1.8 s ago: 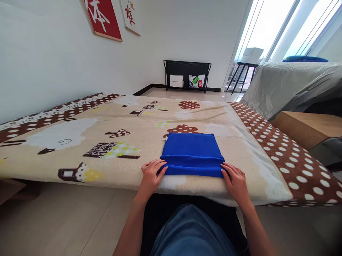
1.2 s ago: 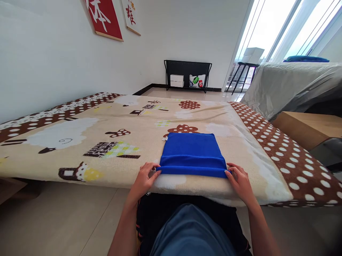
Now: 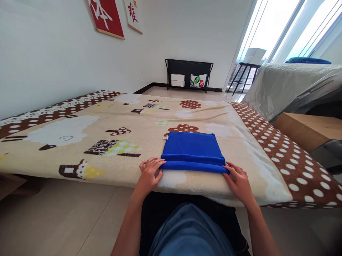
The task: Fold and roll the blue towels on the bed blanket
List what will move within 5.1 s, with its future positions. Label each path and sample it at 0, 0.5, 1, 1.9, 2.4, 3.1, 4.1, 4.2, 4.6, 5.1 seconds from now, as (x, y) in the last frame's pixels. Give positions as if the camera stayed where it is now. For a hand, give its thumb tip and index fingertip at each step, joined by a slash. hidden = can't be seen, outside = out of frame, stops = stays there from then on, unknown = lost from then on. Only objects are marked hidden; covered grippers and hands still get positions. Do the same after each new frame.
left hand: (160, 169)/(167, 161) (159, 168)/(164, 164) (187, 169)/(190, 163) (170, 162)/(173, 158) (178, 162)/(178, 157) (174, 160)/(175, 156) (191, 162)/(193, 156) (192, 159)/(192, 154) (165, 159)/(168, 153) (162, 165)/(170, 158)
right hand: (225, 174)/(223, 167) (226, 171)/(224, 168) (201, 171)/(198, 164) (218, 167)/(217, 161) (210, 165)/(210, 158) (209, 161)/(208, 156) (197, 161)/(193, 155) (196, 160)/(193, 155) (220, 162)/(218, 156) (225, 170)/(220, 163)

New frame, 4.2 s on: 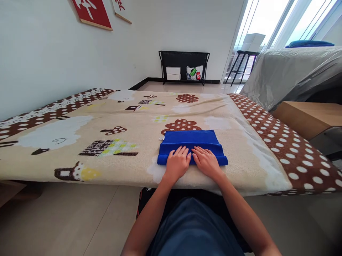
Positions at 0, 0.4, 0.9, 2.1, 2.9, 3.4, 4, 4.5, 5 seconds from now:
left hand: (190, 155)/(190, 149) (163, 156)/(165, 149) (160, 163)/(168, 154) (167, 156)/(168, 153) (178, 157)/(179, 151) (172, 154)/(171, 149) (189, 154)/(189, 149) (174, 154)/(175, 150) (180, 149)/(178, 145)
right hand: (194, 155)/(191, 150) (220, 156)/(217, 149) (224, 163)/(219, 156) (214, 156)/(214, 152) (207, 154)/(205, 151) (209, 153)/(210, 149) (194, 153)/(193, 149) (206, 152)/(206, 149) (202, 148)/(202, 145)

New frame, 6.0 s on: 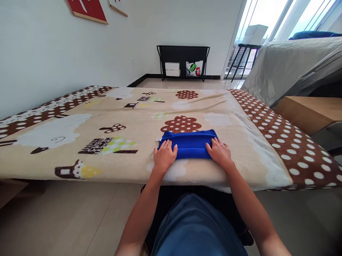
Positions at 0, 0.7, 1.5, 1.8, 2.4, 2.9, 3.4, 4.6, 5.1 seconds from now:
blue towel with white tag: (190, 146) (189, 145) (191, 145) (191, 147) (189, 147) (190, 149) (191, 149) (191, 156) (190, 152)
left hand: (175, 146)/(173, 141) (180, 144)/(177, 138) (161, 160)/(169, 151) (162, 156)/(169, 152) (190, 153)/(190, 147) (180, 148)/(178, 146) (174, 147)/(171, 142) (162, 160)/(168, 158) (189, 158)/(189, 146)
right hand: (207, 144)/(211, 140) (204, 142)/(204, 137) (221, 157)/(214, 149) (221, 155)/(216, 153) (193, 152)/(191, 146) (201, 147)/(201, 145) (210, 144)/(210, 140) (220, 157)/(216, 156) (196, 158)/(192, 146)

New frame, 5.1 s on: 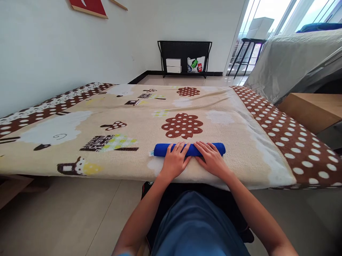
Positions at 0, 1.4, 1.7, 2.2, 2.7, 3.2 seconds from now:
blue towel with white tag: (191, 149) (197, 135) (220, 121) (210, 123) (229, 102) (227, 63)
left hand: (190, 156)/(191, 144) (169, 152)/(170, 142) (199, 168)/(197, 158) (200, 164)/(196, 151) (198, 165)/(196, 150) (194, 162)/(195, 153)
right hand: (198, 156)/(193, 144) (220, 128)/(216, 121) (215, 96)/(221, 85) (196, 104)/(205, 94) (230, 75)/(236, 65) (228, 47)/(240, 36)

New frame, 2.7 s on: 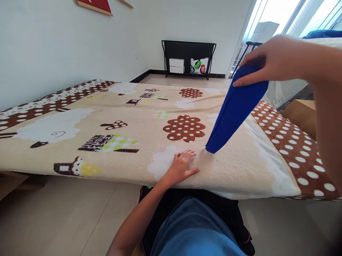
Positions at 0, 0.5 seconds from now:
blue towel with white tag: (236, 108) (234, 67)
right hand: (239, 80)/(245, 71) (236, 51)/(249, 40)

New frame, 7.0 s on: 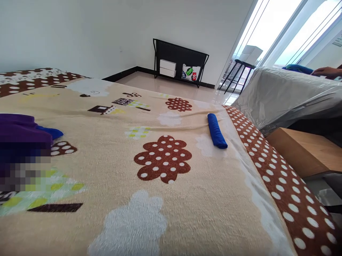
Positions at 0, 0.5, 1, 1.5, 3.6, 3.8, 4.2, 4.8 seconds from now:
blue towel with green edging: hidden hidden (217, 184) (178, 188) outside stops
plain blue towel: hidden hidden (237, 222) (199, 221) (224, 216) (221, 225) (225, 249) outside

